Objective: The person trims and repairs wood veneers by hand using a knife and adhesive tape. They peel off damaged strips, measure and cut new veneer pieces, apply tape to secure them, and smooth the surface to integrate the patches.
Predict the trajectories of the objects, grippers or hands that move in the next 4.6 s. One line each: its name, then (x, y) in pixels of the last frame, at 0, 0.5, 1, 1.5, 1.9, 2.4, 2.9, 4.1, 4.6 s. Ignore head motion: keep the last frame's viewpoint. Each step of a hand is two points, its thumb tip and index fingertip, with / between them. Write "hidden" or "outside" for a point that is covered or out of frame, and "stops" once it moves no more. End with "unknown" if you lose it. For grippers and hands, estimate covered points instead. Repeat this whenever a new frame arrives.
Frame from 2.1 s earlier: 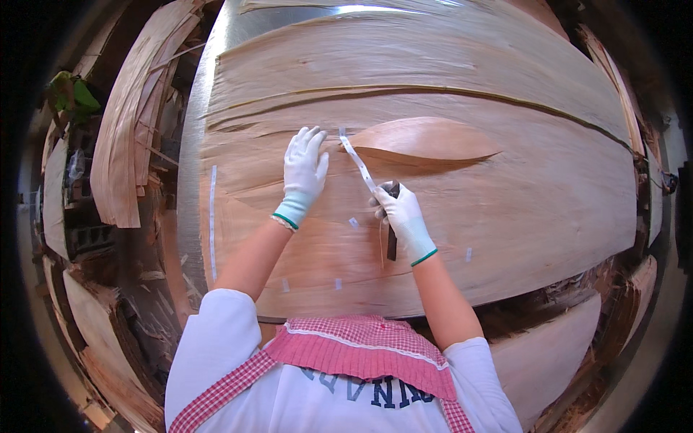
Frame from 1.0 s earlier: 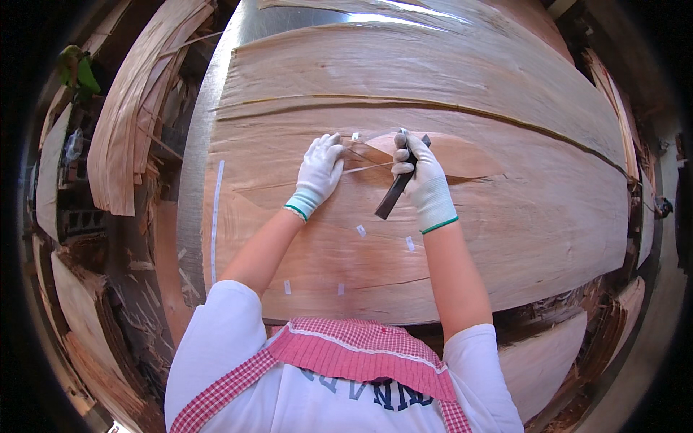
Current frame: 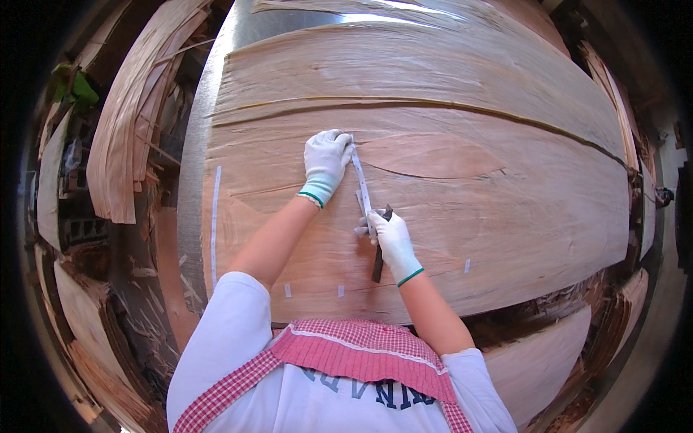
black-handled knife: (382, 245) (451, 237) (487, 283) (514, 262) (518, 235) (517, 236) (528, 244) (500, 235) (487, 239)
white tape strip: (362, 184) (438, 192) (496, 244) (526, 218) (527, 198) (527, 199) (544, 203) (500, 196) (481, 209)
left hand: (350, 150)/(347, 136) (351, 149)/(351, 129) (454, 145)/(451, 139) (463, 148)/(465, 146) (483, 169)/(483, 164) (471, 154)/(471, 147) (472, 157)/(471, 154) (483, 183)/(496, 184) (473, 209)/(474, 207)
right hand: (372, 211)/(366, 217) (438, 205)/(438, 212) (494, 255)/(488, 256) (525, 233)/(522, 227) (527, 206)/(524, 200) (528, 206)/(525, 200) (543, 220)/(541, 211) (500, 208)/(496, 211) (478, 226)/(475, 227)

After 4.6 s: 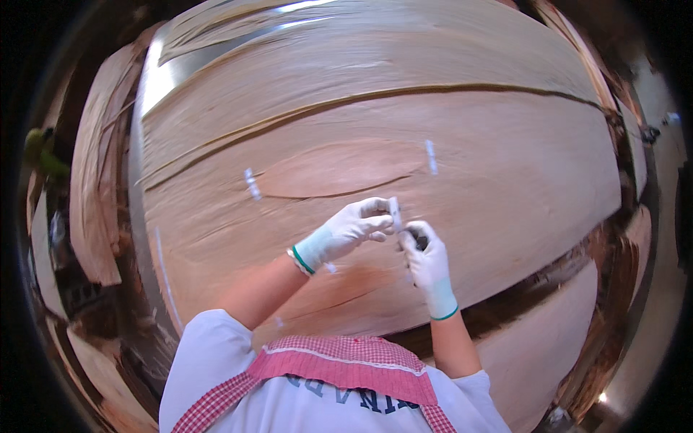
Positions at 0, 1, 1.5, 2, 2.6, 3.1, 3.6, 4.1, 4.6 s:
black-handled knife: (419, 245) (392, 222) (415, 220) (409, 229) (416, 290) (362, 326) (326, 326) (217, 287) (224, 298)
white tape strip: (396, 214) (356, 183) (391, 189) (386, 208) (385, 215) stops
left hand: (387, 217)/(396, 211) (321, 161)/(316, 137) (379, 201)/(382, 174) (380, 214)/(388, 195) (225, 191)/(205, 175) (216, 199)/(203, 182) (185, 354)/(174, 345) (168, 386)/(162, 379) (103, 305)/(102, 295)
right hand: (403, 233)/(402, 233) (371, 197)/(374, 203) (395, 191)/(397, 199) (384, 202)/(391, 208) (408, 279)/(404, 281) (349, 325)/(353, 326) (311, 326)/(311, 326) (211, 294)/(221, 291) (217, 295)/(228, 296)

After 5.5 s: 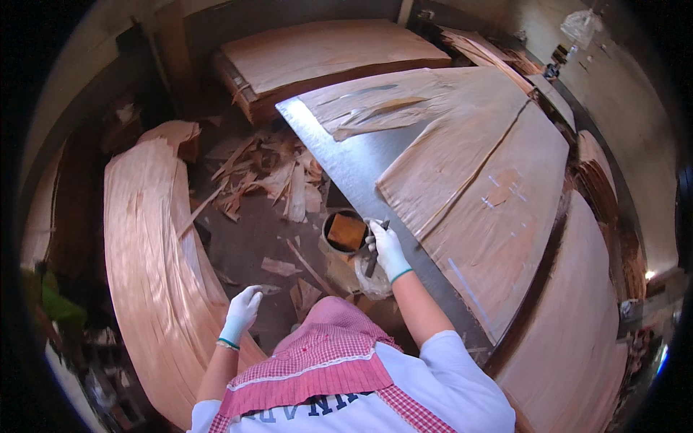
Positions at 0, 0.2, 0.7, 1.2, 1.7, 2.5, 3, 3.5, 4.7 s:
black-handled knife: (376, 249) (363, 221) (372, 196) (335, 179) (320, 156) (337, 163) (350, 154) (351, 181) (351, 153)
large cracked veneer sheet: (455, 121) (455, 121) (455, 121) (455, 121) (436, 111) (432, 120) (434, 120) (434, 116) (469, 151)
left hand: (260, 294)/(260, 288) (254, 245)/(256, 240) (254, 133)/(257, 134) (295, 106)/(293, 121) (304, 108)/(307, 109) (301, 106)/(302, 106) (303, 102)/(303, 104) (302, 105)/(302, 106) (302, 96)/(303, 90)
right hand: (372, 222)/(366, 221) (383, 193)/(380, 193) (384, 178)/(385, 177) (354, 163)/(343, 168) (327, 146)/(321, 147) (336, 157)/(334, 164) (350, 148)/(359, 156) (365, 171)/(364, 174) (368, 145)/(365, 146)

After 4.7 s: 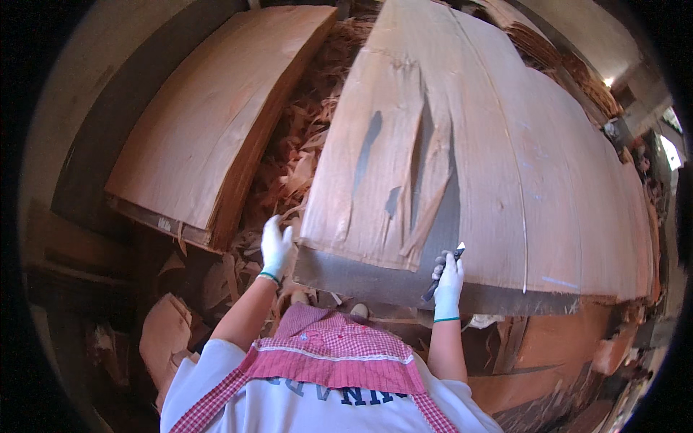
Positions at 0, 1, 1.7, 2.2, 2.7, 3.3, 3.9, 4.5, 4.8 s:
black-handled knife: (442, 276) (347, 169) (345, 70) (360, 43) (376, 21) (383, 9) (384, 9) (376, 29) (373, 42)
left hand: (290, 229)/(277, 216) (261, 143)/(266, 147) (232, 141)/(232, 142) (305, 49)/(304, 52) (315, 44)/(314, 47) (380, 3)/(382, 4) (385, 7)/(387, 8) (379, 14)/(388, 13) (375, 24)/(385, 23)
right hand: (450, 253)/(445, 254) (357, 153)/(352, 156) (349, 65)/(344, 70) (356, 42)/(353, 47) (372, 20)/(374, 25) (381, 9)/(384, 11) (381, 10)/(384, 12) (374, 29)/(375, 28) (368, 42)/(369, 42)

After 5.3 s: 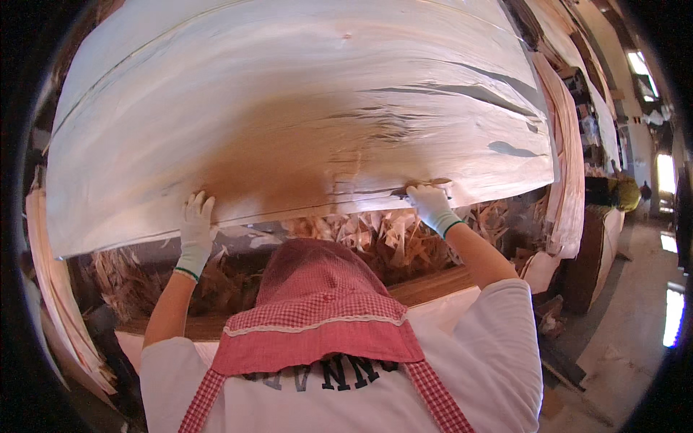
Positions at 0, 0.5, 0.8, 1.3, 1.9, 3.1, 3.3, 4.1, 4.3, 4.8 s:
black-handled knife: (405, 194) (464, 184) (478, 184) (567, 174) hidden (207, 174) (136, 217) (63, 263) (57, 264) (51, 283)
narrow veneer offcut strip: (314, 212) (314, 212) (314, 212) (454, 188) (376, 230) hidden hidden hidden hidden hidden
orange-pink veneer sheet: (54, 292) (54, 292) (54, 292) (54, 292) (54, 292) (54, 292) (54, 292) (54, 292) (54, 292) (64, 307)
left hand: (220, 220)/(217, 194) (366, 204)/(379, 183) (465, 195)/(475, 176) (469, 190)/(467, 187) (374, 256)/(367, 263) (260, 338)/(260, 333) (218, 351)/(218, 348) (94, 357)/(95, 351) (85, 358)/(86, 350) (84, 364)/(87, 358)
right hand: (411, 200)/(415, 195) (469, 192)/(474, 188) (487, 193)/(490, 187) (562, 174)/(562, 174) (538, 171)/(539, 169) (185, 176)/(201, 179) (127, 225)/(134, 227) (60, 267)/(63, 267) (56, 270)/(58, 270) (52, 287)/(54, 287)

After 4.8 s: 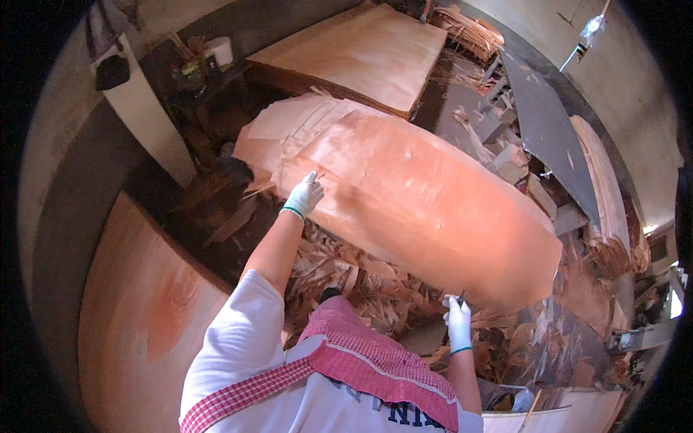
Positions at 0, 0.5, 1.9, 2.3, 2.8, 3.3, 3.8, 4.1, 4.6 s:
black-handled knife: (457, 305) (463, 271) (497, 296) (506, 283) (497, 293) (516, 272) (544, 276) (552, 371) outside
orange-pink veneer sheet: (417, 200) (423, 194) (455, 226) (448, 227) (435, 221) (459, 218) (451, 209) (490, 281) outside
left hand: (315, 171)/(318, 179) (344, 110)/(342, 105) (373, 205)/(375, 197) (368, 220)/(368, 214) (356, 200)/(355, 201) (336, 169)/(337, 173) (358, 70)/(350, 66) (461, 61)/(465, 57) (590, 340)/(601, 332)
right hand: (453, 300)/(447, 300) (464, 251)/(463, 252) (499, 279)/(497, 286) (506, 270)/(504, 278) (500, 275)/(497, 282) (521, 257)/(520, 262) (557, 266)/(555, 266) (557, 362)/(555, 361) outside

